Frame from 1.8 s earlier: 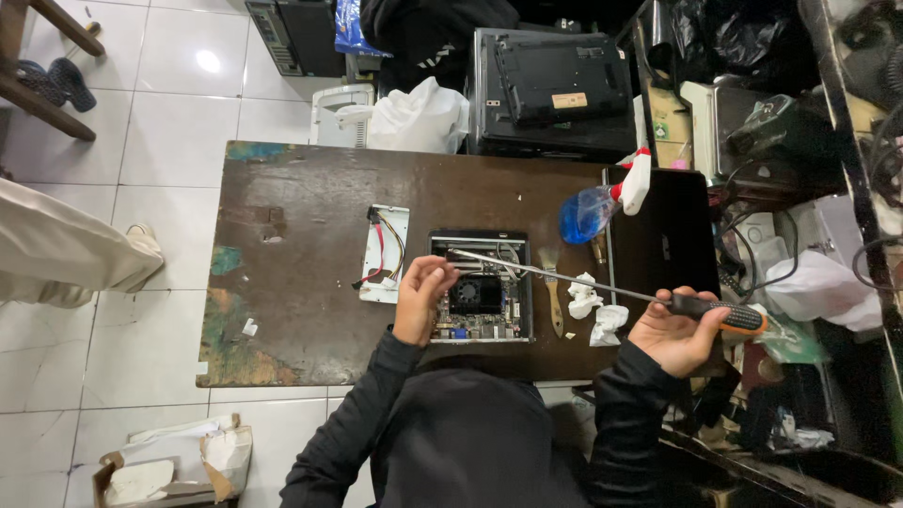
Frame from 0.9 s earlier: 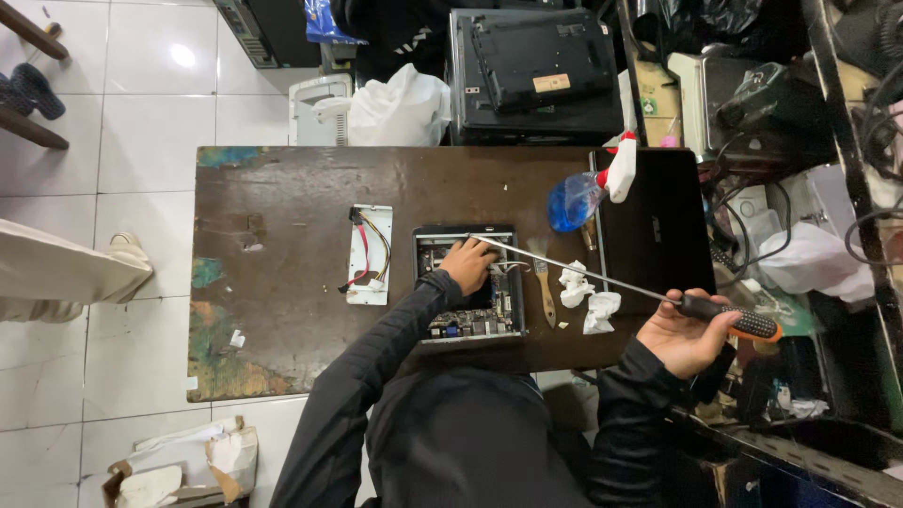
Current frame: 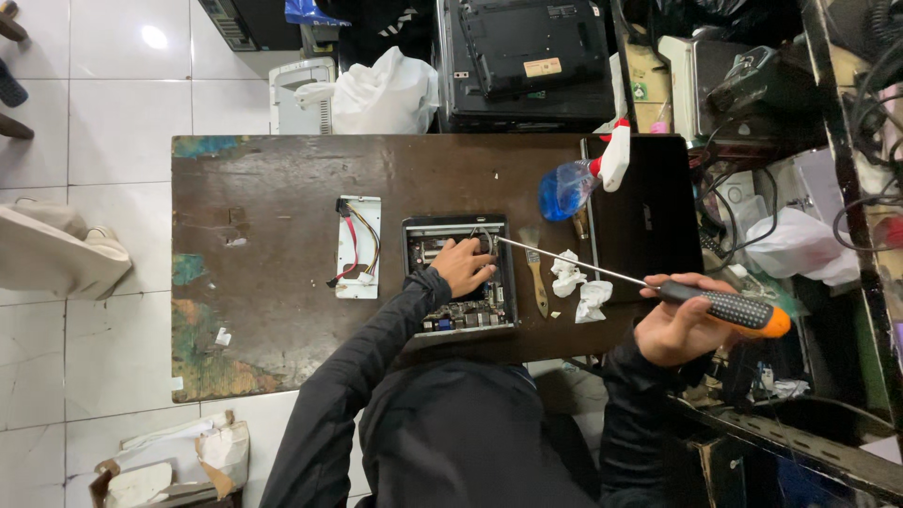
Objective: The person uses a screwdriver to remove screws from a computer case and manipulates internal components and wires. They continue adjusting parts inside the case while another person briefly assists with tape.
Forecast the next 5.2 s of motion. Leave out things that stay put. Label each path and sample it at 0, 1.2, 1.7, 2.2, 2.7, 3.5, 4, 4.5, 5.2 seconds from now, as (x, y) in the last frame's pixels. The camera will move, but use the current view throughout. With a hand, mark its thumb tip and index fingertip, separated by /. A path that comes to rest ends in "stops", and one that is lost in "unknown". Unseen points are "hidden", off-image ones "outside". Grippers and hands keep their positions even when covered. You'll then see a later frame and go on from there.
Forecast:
long screwdriver with orange and black handle: (660, 289) (577, 237) (571, 236) (555, 237) (554, 238) (556, 233) (557, 233) (556, 221) (563, 225)
left hand: (493, 265)/(489, 264) (486, 265)/(492, 245) (487, 265)/(491, 246) (487, 266)/(493, 246) (487, 264)/(493, 245) (486, 265)/(493, 245) (489, 266)/(488, 239) (528, 241)/(532, 214) (529, 231)/(536, 227)
right hand: (712, 302)/(706, 285) (576, 230)/(585, 225) (562, 229)/(575, 223) (541, 236)/(556, 227) (536, 238)/(552, 229) (539, 232)/(556, 224) (542, 231)/(557, 223) (534, 221)/(561, 215) (578, 244)/(596, 196)

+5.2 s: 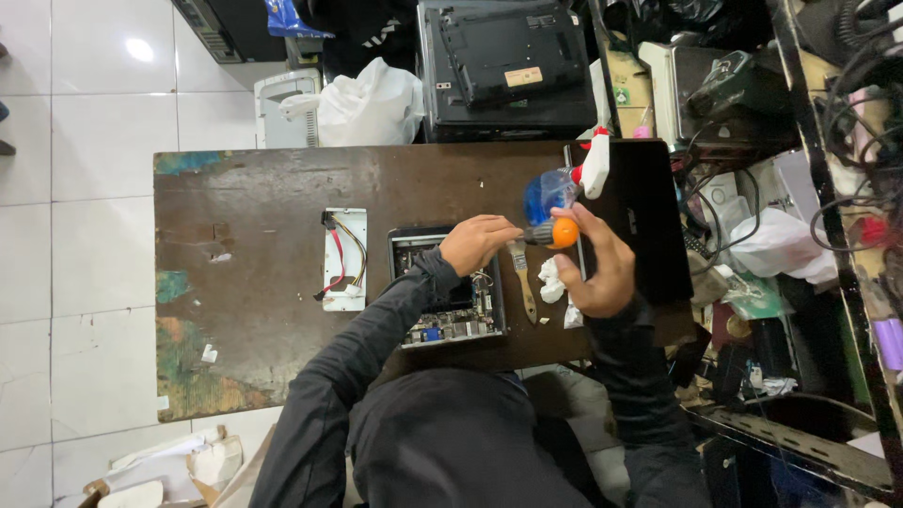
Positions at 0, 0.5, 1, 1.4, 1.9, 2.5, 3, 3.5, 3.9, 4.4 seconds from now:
long screwdriver with orange and black handle: (543, 233) (537, 238) (530, 230) (549, 241) (531, 231) (537, 224) (535, 218) (539, 205) (530, 204) (535, 213)
right hand: (556, 253)/(571, 205) (524, 240)/(547, 215) (545, 239)/(545, 208) (526, 241)/(575, 207) (505, 241)/(518, 255) (515, 232)/(524, 236) (511, 230)/(512, 228) (518, 216)/(528, 220) (513, 223)/(506, 221) (513, 223)/(524, 226)

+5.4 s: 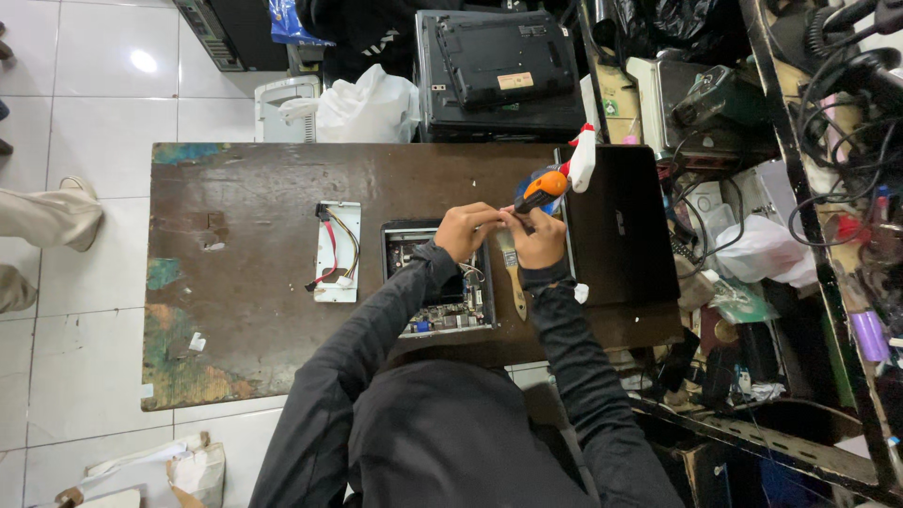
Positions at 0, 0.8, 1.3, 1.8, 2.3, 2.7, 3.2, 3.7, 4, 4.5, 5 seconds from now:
long screwdriver with orange and black handle: (528, 202) (501, 247) (551, 322) (478, 264) (479, 274) (463, 241) stops
red, yellow and black cable bundle: (337, 248) (337, 248) (337, 248) (337, 248) (332, 241) (331, 240) (291, 242) (244, 301) (235, 309) (265, 316) (265, 316)
left hand: (500, 222)/(504, 220) (498, 228)/(504, 228) (437, 311)/(441, 285) (435, 311)/(440, 289) (351, 254)/(343, 233) (355, 243)/(346, 231) (307, 254)/(302, 240) (256, 317)/(254, 301) (255, 317)/(247, 303) (326, 298)/(327, 287) (471, 267)/(468, 259)
right hand: (501, 212)/(505, 212) (495, 220)/(510, 223) (592, 255)/(588, 238) (502, 261)/(505, 247) (492, 272)/(497, 268) (512, 281)/(523, 273) (501, 290)/(500, 283) (471, 276)/(473, 268) (489, 254)/(487, 248) (485, 251)/(480, 247) (481, 250)/(479, 245)

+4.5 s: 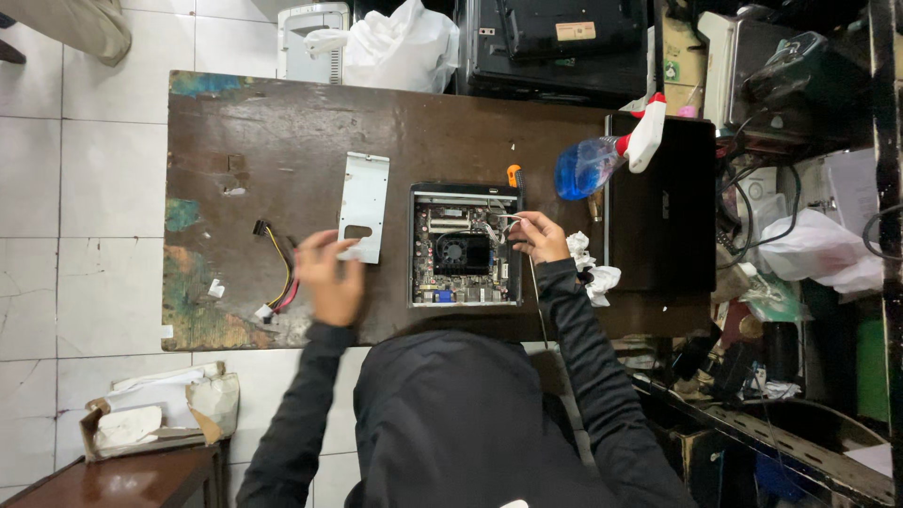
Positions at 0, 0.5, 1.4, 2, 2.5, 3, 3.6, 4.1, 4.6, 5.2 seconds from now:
thin white internal wires: (502, 217) (506, 216) (507, 208) (503, 209) (502, 209) (506, 195) (502, 218) (507, 214) (508, 220) (515, 269)
left hand: (353, 256)/(355, 245) (507, 237)/(504, 228) (497, 232)/(496, 224) (489, 212)/(495, 213) (494, 217)/(494, 209) (495, 228)/(497, 215) (462, 236)/(461, 200) (427, 293)/(404, 253) (403, 251)/(410, 212) (435, 181)/(458, 174)
right hand: (521, 219)/(516, 214) (517, 218)/(514, 212) (525, 213)/(524, 202) (507, 234)/(508, 227) (503, 213)/(501, 212) (499, 203)/(508, 198) (520, 241)/(510, 223) (532, 224)/(531, 225) (519, 222)/(523, 219) (536, 278)/(535, 272)

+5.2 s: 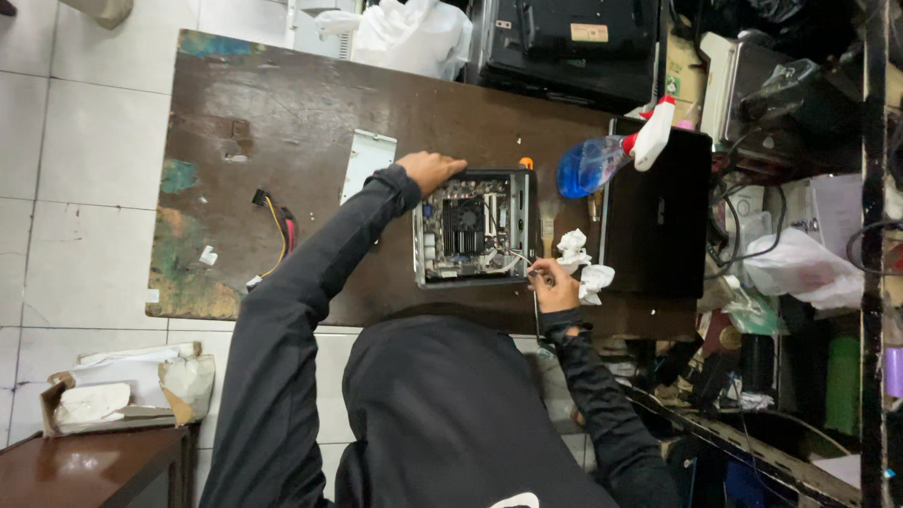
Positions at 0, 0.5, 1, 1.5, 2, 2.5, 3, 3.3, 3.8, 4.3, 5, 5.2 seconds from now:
small open computer case: (474, 227) (467, 228) (458, 226) stops
thin white internal wires: (512, 262) (498, 263) (498, 262) (480, 284) (472, 290) (460, 280) stops
left hand: (440, 171)/(462, 165) (444, 166)/(461, 167) (423, 174)/(451, 162) (420, 212)/(442, 194) (401, 270)/(408, 245) (415, 266)/(402, 228) stops
right hand: (532, 274)/(531, 268) (518, 284)/(517, 278) (513, 273)/(516, 267) (471, 260)/(464, 258) (468, 281)/(464, 275) (457, 265)/(456, 261) (454, 263)/(456, 258) (453, 264)/(455, 260) (453, 266)/(452, 264) (453, 266)/(451, 263) (453, 266)/(454, 260) (461, 266)/(455, 259)

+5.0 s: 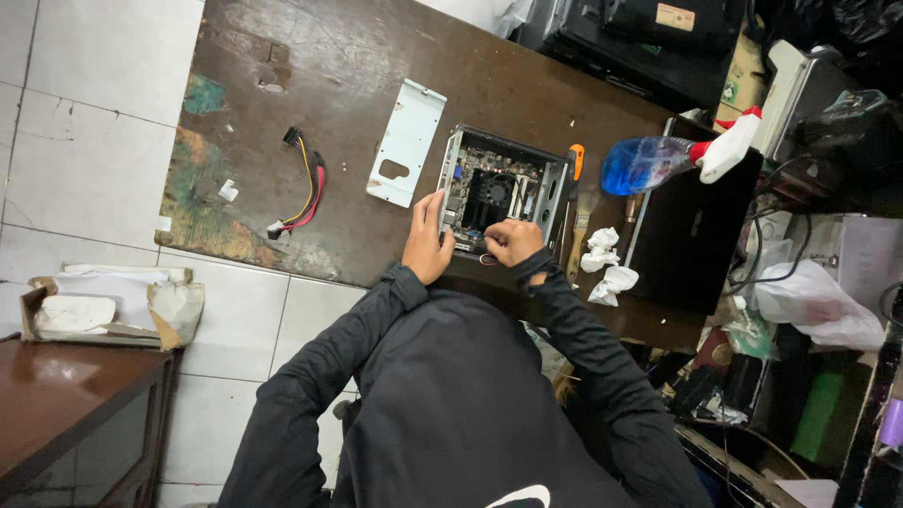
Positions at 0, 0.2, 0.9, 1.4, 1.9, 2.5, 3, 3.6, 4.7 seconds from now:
thin white internal wires: (488, 255) (492, 255) (513, 251) (490, 253) stops
right hand: (485, 239)/(486, 233) (493, 241)/(489, 232) (508, 240)/(503, 234) (490, 240)/(489, 233) (488, 239)/(489, 234) (486, 239)/(484, 236) (487, 239)/(487, 232) (490, 239)/(490, 233) (495, 236)/(486, 231)

